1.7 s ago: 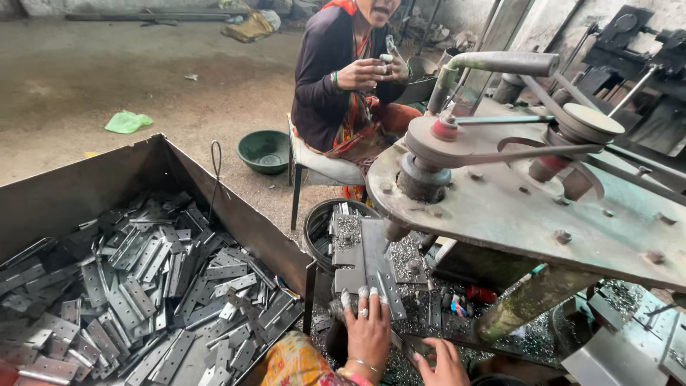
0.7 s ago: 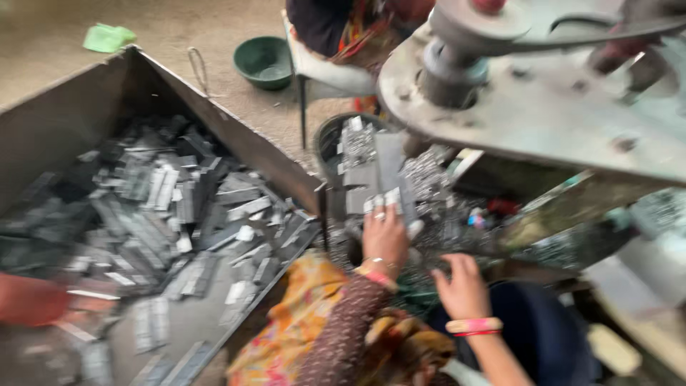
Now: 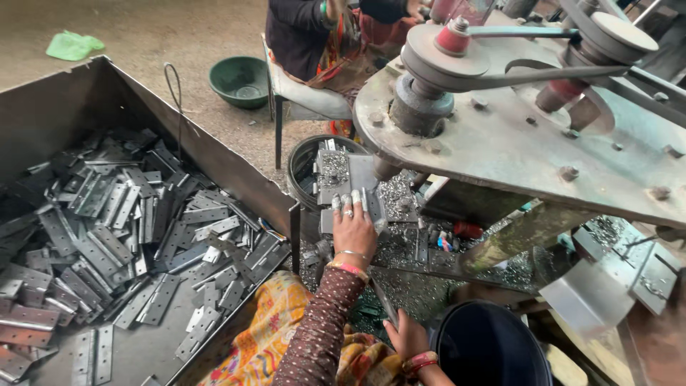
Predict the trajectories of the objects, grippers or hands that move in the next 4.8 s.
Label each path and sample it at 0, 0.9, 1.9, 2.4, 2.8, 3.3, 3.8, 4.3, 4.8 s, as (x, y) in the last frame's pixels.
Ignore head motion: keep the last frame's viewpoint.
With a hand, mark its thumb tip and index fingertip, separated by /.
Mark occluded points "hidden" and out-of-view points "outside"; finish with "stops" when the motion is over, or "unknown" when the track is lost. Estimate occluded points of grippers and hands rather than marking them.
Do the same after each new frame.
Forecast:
metal lever handle: (385, 302) (396, 290) (400, 290) (407, 284) (415, 272) (409, 275) (402, 288) (397, 287) (394, 284)
steel hinge: (363, 204) (372, 195) (367, 176) stops
steel hinge: (93, 356) (93, 356) (93, 356) (93, 356) (94, 361) (112, 354) (151, 322) (194, 287) (351, 225)
left hand: (372, 222)/(361, 207) (373, 220)/(368, 208) (372, 212)/(368, 202) (334, 245)/(332, 234) (108, 360)/(97, 356) (145, 334)/(136, 327) (169, 321)/(133, 321) (214, 291)/(202, 283) (360, 236)/(351, 217)
right hand: (384, 319)/(395, 312) (398, 315)/(412, 311) (403, 316)/(417, 305) (405, 308)/(416, 298) (409, 295)/(419, 281) (405, 298)/(419, 279) (406, 308)/(420, 299) (401, 310)/(415, 302) (397, 310)/(413, 299)

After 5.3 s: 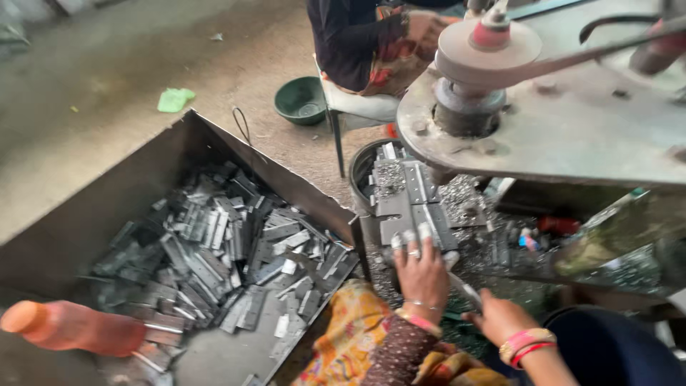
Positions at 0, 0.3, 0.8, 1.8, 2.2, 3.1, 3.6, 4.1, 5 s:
metal lever handle: (463, 287) (473, 293) (466, 294) (469, 301) (469, 303) (476, 287) (465, 285) (470, 286) (467, 302)
steel hinge: (431, 227) (429, 213) (425, 209) (424, 202) (426, 190) (446, 242) (436, 218) (434, 218) (427, 199)
left hand: (442, 255)/(429, 245) (439, 242)/(432, 232) (434, 234)/(428, 226) (429, 221)/(426, 216) (430, 222)/(427, 218) (447, 262)/(442, 248) (436, 229)/(434, 211) (449, 239)/(431, 222) (433, 223)/(428, 213)
right hand: (462, 315)/(482, 302) (475, 318)/(494, 308) (471, 314)/(487, 304) (474, 322)/(490, 317) (470, 324)/(483, 320) (481, 294)/(491, 276) (481, 296)/(492, 279) (484, 300)/(491, 287) (469, 327)/(482, 315)

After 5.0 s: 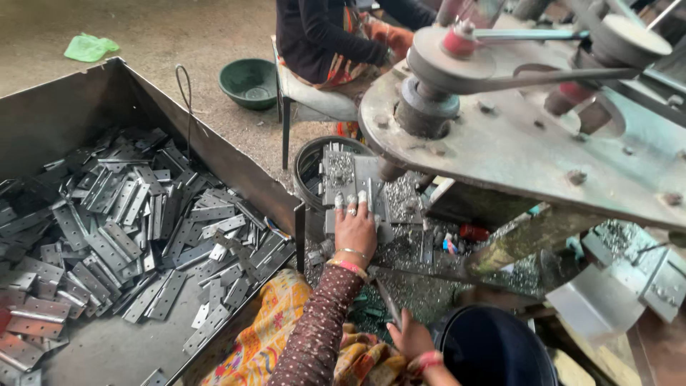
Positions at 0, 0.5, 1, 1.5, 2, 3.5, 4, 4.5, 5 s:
metal lever handle: (388, 302) (387, 303) (395, 303) (410, 291) (409, 288) (391, 296) (395, 299) (394, 301) (397, 306)
steel hinge: (369, 198) (365, 189) (368, 185) (367, 177) stops
steel hinge: (205, 330) (205, 330) (205, 330) (205, 330) (195, 324) (368, 216) (367, 211) stops
left hand: (370, 223)/(366, 214) (366, 223)/(364, 217) (374, 222)/(374, 220) (223, 312)/(220, 300) (215, 324)/(205, 304) (371, 234)/(365, 219) (375, 230)/(368, 218) (372, 231)/(367, 220) (375, 225)/(370, 215)
right hand: (387, 326)/(400, 315) (386, 325)/(398, 319) (395, 325)/(406, 324) (411, 305)/(422, 292) (410, 305)/(421, 291) (394, 319)/(405, 303) (396, 328)/(412, 318) stops

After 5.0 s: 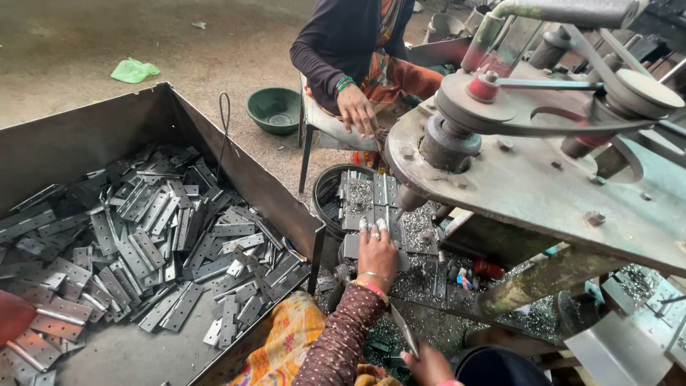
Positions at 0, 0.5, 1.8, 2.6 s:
steel hinge: (386, 225) (387, 210) (391, 235) (380, 236)
left hand: (389, 243)/(384, 234) (389, 240)/(384, 232) (396, 256)/(396, 244) (382, 258)/(373, 246)
right hand: (402, 347)/(417, 341) (398, 347)/(411, 341) (424, 323)/(436, 311) (408, 331)/(418, 322)

